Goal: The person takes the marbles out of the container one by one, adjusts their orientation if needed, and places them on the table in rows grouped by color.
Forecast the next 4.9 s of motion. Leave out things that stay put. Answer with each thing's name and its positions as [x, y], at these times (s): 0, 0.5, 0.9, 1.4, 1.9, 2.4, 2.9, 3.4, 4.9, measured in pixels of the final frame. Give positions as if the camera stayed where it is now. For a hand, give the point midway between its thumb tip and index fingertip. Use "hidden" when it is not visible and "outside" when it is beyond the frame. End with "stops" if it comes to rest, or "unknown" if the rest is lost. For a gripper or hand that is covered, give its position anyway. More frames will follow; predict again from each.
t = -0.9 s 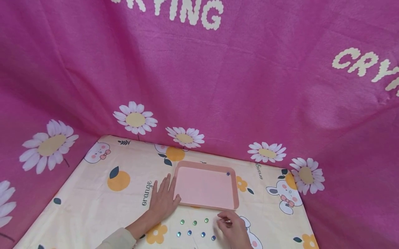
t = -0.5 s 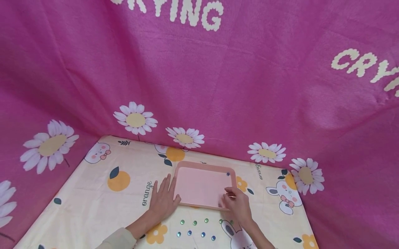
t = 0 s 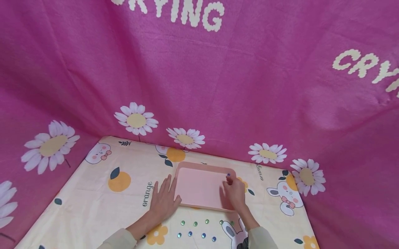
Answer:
blue glass marble: [229, 175] [228, 177] [229, 175] [228, 174] [226, 173] [226, 177] [226, 182] [225, 187] [223, 236]
right hand: [226, 177] [227, 174] [228, 173] [228, 171] [226, 171] [224, 171] [224, 176] [227, 184] [224, 233]

